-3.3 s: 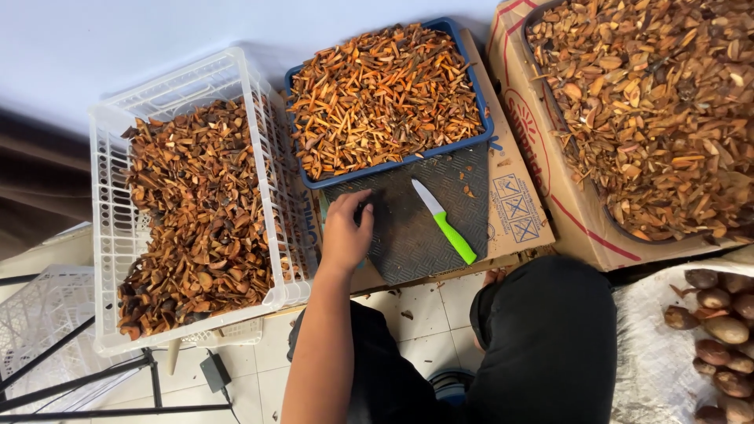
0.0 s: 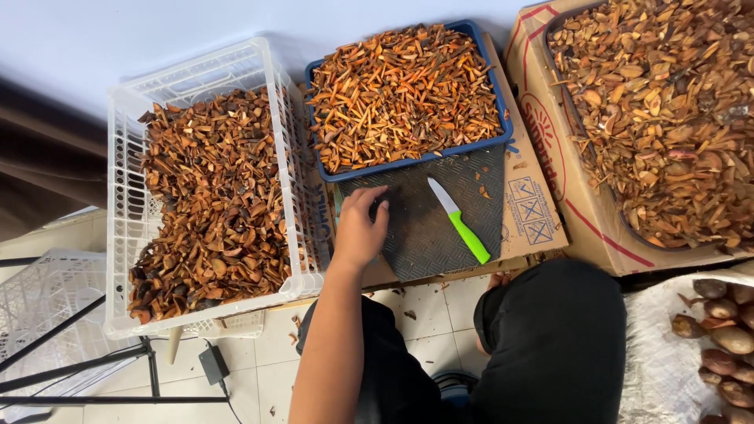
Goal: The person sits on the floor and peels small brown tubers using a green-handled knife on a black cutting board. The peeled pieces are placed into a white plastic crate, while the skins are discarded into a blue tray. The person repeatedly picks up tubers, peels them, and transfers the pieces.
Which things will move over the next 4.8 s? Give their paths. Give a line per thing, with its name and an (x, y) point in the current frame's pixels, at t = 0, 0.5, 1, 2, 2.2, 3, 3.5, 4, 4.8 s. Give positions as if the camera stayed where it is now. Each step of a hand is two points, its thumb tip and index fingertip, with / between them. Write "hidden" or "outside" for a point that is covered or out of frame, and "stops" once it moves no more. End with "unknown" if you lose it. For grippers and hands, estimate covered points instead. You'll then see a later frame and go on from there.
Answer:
green-handled knife: (458, 220) (458, 220) (458, 220) (458, 220) (458, 220) (458, 220) (451, 219) (455, 214) (436, 227)
small brown tuber piece: hidden hidden hidden hidden hidden (413, 210) (390, 215) (397, 216) (398, 216)
left hand: (384, 205)/(387, 188) (382, 206)/(384, 189) (380, 205)/(381, 189) (375, 217)/(376, 201) (374, 217)/(374, 202) (414, 221)/(411, 196) (397, 219)/(396, 213) (391, 225)/(390, 218) (398, 224)/(395, 214)

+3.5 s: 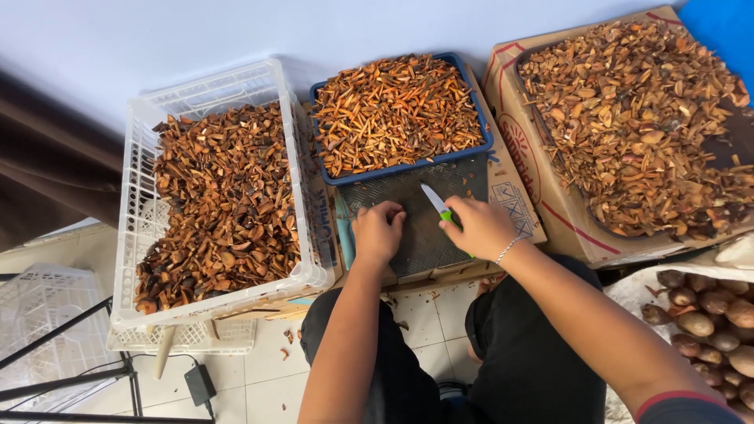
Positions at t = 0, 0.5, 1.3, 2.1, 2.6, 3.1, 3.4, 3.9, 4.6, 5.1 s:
green-handled knife: (449, 219) (452, 215) (435, 227) (435, 227) (434, 227) (432, 226) (432, 225) (425, 218) (434, 227) (452, 224)
small brown tuber piece: (395, 213) (401, 215) (404, 213) (407, 208) stops
right hand: (448, 222)/(447, 208) (458, 224)/(449, 207) (443, 236)/(439, 230) (440, 235)/(449, 237) (441, 234)/(448, 234) (439, 233)/(446, 232) (439, 232)/(446, 232) (434, 224)/(435, 225) (448, 238)/(450, 237) (457, 228)/(465, 235)

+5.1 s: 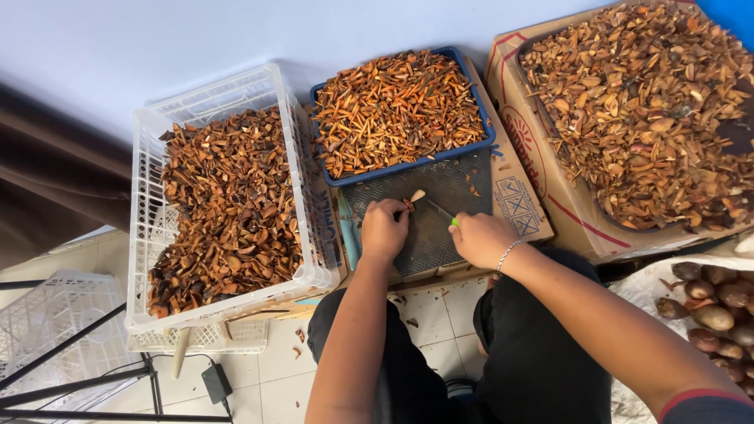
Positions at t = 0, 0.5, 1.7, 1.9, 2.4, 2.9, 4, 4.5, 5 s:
green-handled knife: (454, 220) (438, 220) (436, 224) (434, 221) (422, 211) (421, 212) (440, 227) (442, 222) (433, 223)
right hand: (455, 224)/(465, 231) (439, 227)/(451, 230) (436, 231)/(447, 231) (436, 227)/(447, 229) (429, 218)/(435, 220) (430, 221)/(434, 224) (441, 236)/(452, 240) (443, 229)/(454, 232) (445, 235)/(433, 216)

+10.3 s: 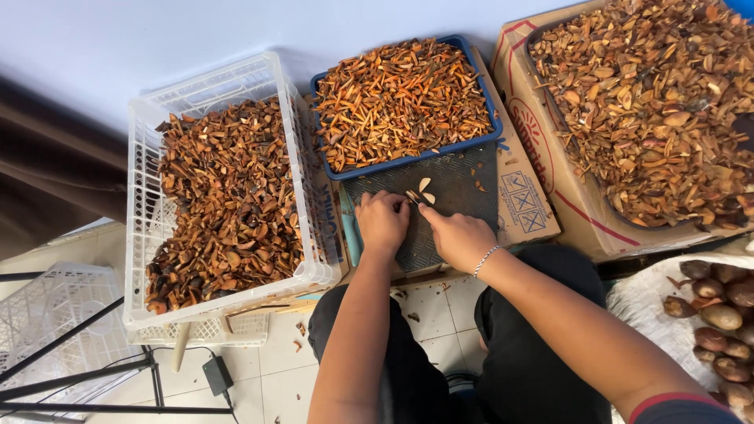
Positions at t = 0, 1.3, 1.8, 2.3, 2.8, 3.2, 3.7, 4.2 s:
green-handled knife: (431, 216) (454, 220) (448, 223) (443, 220) stops
pale tuber slice: (429, 198) (422, 205) (416, 206) (415, 203) stops
left hand: (404, 206)/(404, 205) (392, 201)/(390, 196) (417, 211)/(414, 207) stops
right hand: (437, 226)/(425, 210) (464, 230)/(451, 214) (456, 234)/(443, 219) (454, 234)/(440, 216) (449, 230)/(438, 214) (443, 227)/(431, 210) (452, 231)/(440, 217) (449, 231)/(441, 217)

